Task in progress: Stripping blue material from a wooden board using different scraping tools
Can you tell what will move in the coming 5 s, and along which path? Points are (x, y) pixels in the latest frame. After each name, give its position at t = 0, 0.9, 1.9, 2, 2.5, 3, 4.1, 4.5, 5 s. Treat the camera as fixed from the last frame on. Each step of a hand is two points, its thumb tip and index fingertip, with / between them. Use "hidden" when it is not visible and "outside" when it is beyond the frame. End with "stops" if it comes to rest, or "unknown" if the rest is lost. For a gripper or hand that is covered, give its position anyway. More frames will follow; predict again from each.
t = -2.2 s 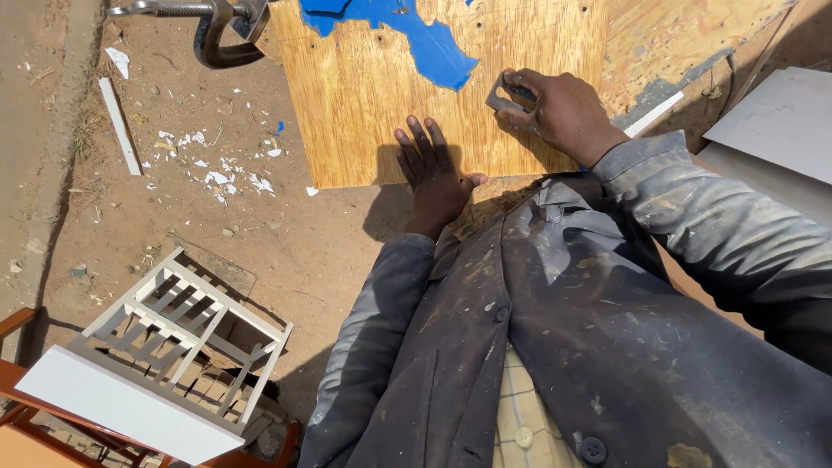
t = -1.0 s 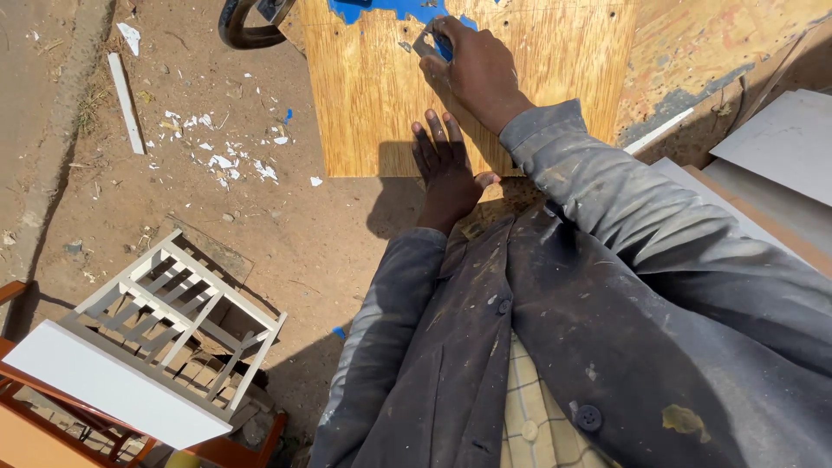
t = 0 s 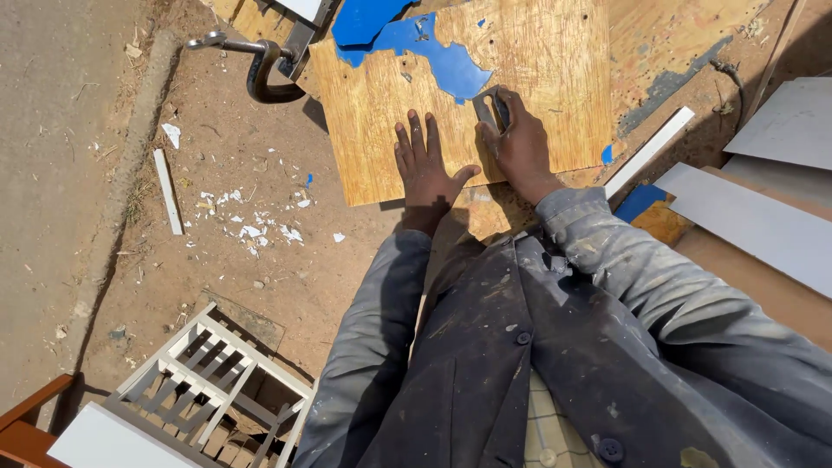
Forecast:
flat slotted metal scraper blade: (490, 110) (469, 112) (453, 119) (453, 117) (455, 126) (438, 109) (438, 131) (444, 123) (454, 130)
plywood board with blue coating: (462, 94) (454, 97) (448, 106) (453, 101) (451, 105) (450, 95) (458, 97) (459, 99) (462, 103)
left hand: (483, 165)/(428, 115) (442, 194)/(423, 123) (422, 201)/(418, 143) (420, 198)/(418, 141) (417, 199)/(416, 140) (416, 198)/(415, 138) (406, 204)/(415, 127) (411, 197)/(414, 126) (411, 196)/(417, 126)
right hand: (481, 120)/(496, 93) (461, 114)/(483, 92) (443, 121)/(464, 105) (443, 117)/(462, 110) (441, 129)/(466, 111) (429, 111)/(456, 96) (428, 138)/(452, 130) (431, 133)/(463, 113) (436, 134)/(471, 137)

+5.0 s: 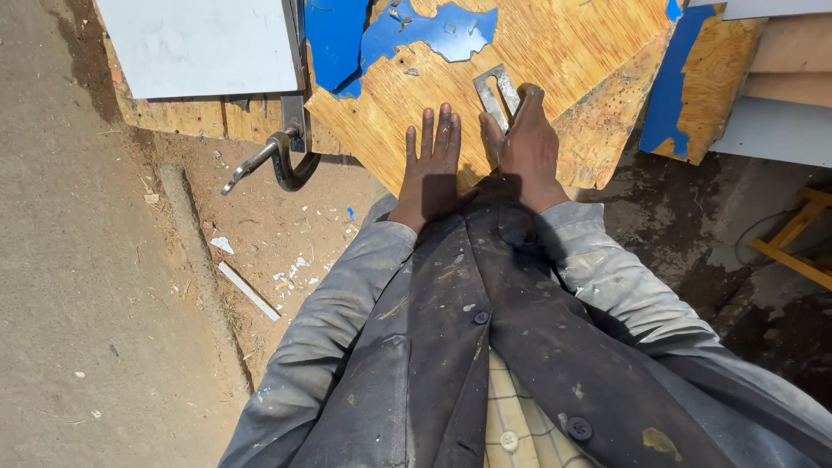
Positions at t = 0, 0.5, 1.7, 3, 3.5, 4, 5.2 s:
flat slotted metal scraper blade: (498, 97) (501, 96) (511, 61) (505, 48) (501, 89) (483, 53) (439, 45)
left hand: (484, 185)/(455, 117) (484, 181)/(454, 116) (490, 186)/(455, 115) (464, 167)/(458, 109) (486, 179)/(459, 106) (453, 70)/(433, 26) (479, 175)/(407, 106)
right hand: (481, 113)/(519, 93) (487, 110)/(518, 102) (496, 77)/(539, 45) (487, 57)/(511, 41) (491, 106)/(515, 79) (461, 53)/(499, 51) (433, 62)/(448, 30)

